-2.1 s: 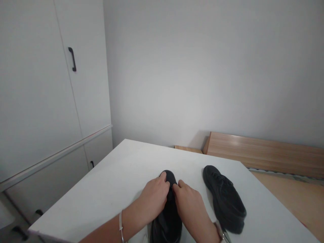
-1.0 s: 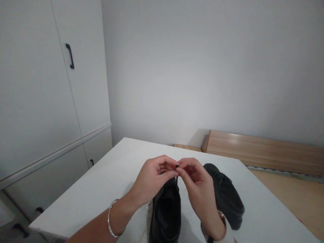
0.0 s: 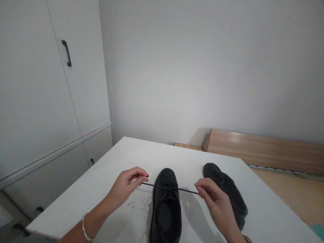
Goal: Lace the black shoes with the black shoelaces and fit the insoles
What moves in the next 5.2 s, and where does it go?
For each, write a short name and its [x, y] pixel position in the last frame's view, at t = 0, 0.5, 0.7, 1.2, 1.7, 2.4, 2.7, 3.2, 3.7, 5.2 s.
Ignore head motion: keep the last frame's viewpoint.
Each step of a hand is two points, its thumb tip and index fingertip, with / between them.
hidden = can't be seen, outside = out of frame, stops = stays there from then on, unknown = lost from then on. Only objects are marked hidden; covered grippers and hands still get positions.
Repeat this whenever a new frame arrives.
black shoelace: [168, 188] [169, 189] [169, 189] [169, 189] [170, 188] [176, 182] [171, 180] [173, 184] [170, 185] [174, 179]
left hand: [147, 177]/[148, 178] [157, 191]/[160, 197] [158, 191]/[161, 196] [162, 199]/[168, 193] [160, 196]/[167, 198] [184, 182]/[180, 186] [176, 186]/[178, 189] [172, 188]/[175, 191] [169, 195]/[174, 198] [175, 188]/[175, 184]
right hand: [197, 187]/[195, 189] [182, 194]/[177, 197] [182, 194]/[176, 196] [180, 201]/[169, 196] [179, 196]/[172, 197] [177, 171]/[175, 174] [175, 174]/[169, 179] [172, 182]/[170, 186] [170, 186]/[170, 185] [171, 185]/[172, 188]

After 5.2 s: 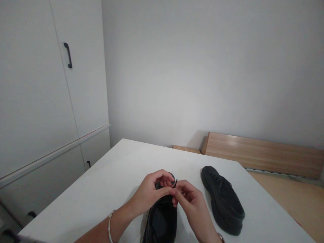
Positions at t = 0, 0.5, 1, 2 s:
black shoelace: [173, 182] [169, 189] [172, 195] [170, 196]
left hand: [175, 191]/[174, 187] [177, 198]/[174, 197] [175, 194]/[175, 197] [162, 197]/[165, 208]
right hand: [171, 188]/[171, 191] [173, 188]/[172, 189] [177, 199]/[175, 204] [176, 197]/[174, 198]

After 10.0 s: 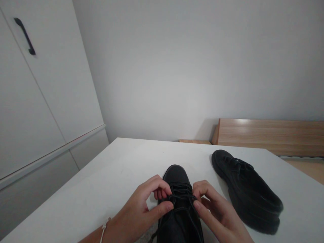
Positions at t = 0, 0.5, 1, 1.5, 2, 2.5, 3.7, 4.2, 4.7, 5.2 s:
black shoelace: [181, 195] [180, 195] [180, 192] [181, 194] [180, 192] [180, 190] stops
left hand: [171, 202]/[170, 201] [169, 199]/[166, 191] [160, 185]/[158, 187] [159, 188]/[162, 204] [162, 193]/[166, 198] [169, 191]/[167, 190] [160, 185]/[162, 190] [163, 191]/[162, 198] [166, 185]/[167, 191] [168, 189]/[168, 193]
right hand: [197, 198]/[195, 203] [201, 193]/[198, 199] [207, 190]/[202, 188] [208, 194]/[197, 192] [194, 194]/[192, 200] [194, 192]/[191, 194] [205, 189]/[204, 192] [208, 190]/[207, 197] [198, 184]/[195, 194] [191, 191]/[190, 194]

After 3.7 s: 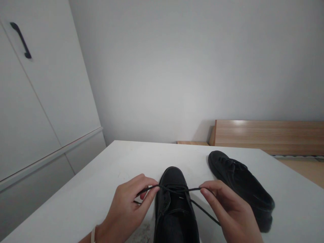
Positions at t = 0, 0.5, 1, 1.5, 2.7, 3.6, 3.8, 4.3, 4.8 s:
black shoelace: [176, 190] [176, 192] [176, 191] [176, 191] [176, 192] [174, 190] [175, 189] [183, 190] [176, 190]
left hand: [157, 187]/[159, 192] [160, 194]/[159, 201] [163, 188]/[164, 193] [165, 191]/[164, 195] [164, 187]/[159, 195] [156, 183]/[156, 189] [156, 177]/[154, 187] [151, 177]/[153, 208] [165, 188]/[168, 192]
right hand: [201, 190]/[200, 193] [203, 191]/[203, 198] [193, 185]/[191, 195] [187, 192]/[186, 196] [195, 185]/[198, 192] [201, 183]/[204, 187] [212, 173]/[209, 179] [246, 189]/[221, 218] [186, 188]/[184, 194]

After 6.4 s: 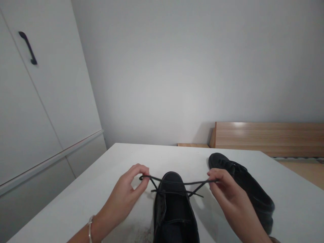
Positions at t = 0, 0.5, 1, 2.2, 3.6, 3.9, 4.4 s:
black shoelace: [178, 183] [188, 170] outside [42, 231] stops
gray insole: hidden hidden hidden hidden [78, 219] [70, 241] outside
left hand: [148, 176]/[150, 180] [120, 159]/[122, 160] [134, 157]/[147, 170] [99, 210]/[113, 186] [67, 242]/[81, 219] outside/[74, 236] unknown
right hand: [208, 181]/[208, 182] [265, 171]/[275, 174] unknown

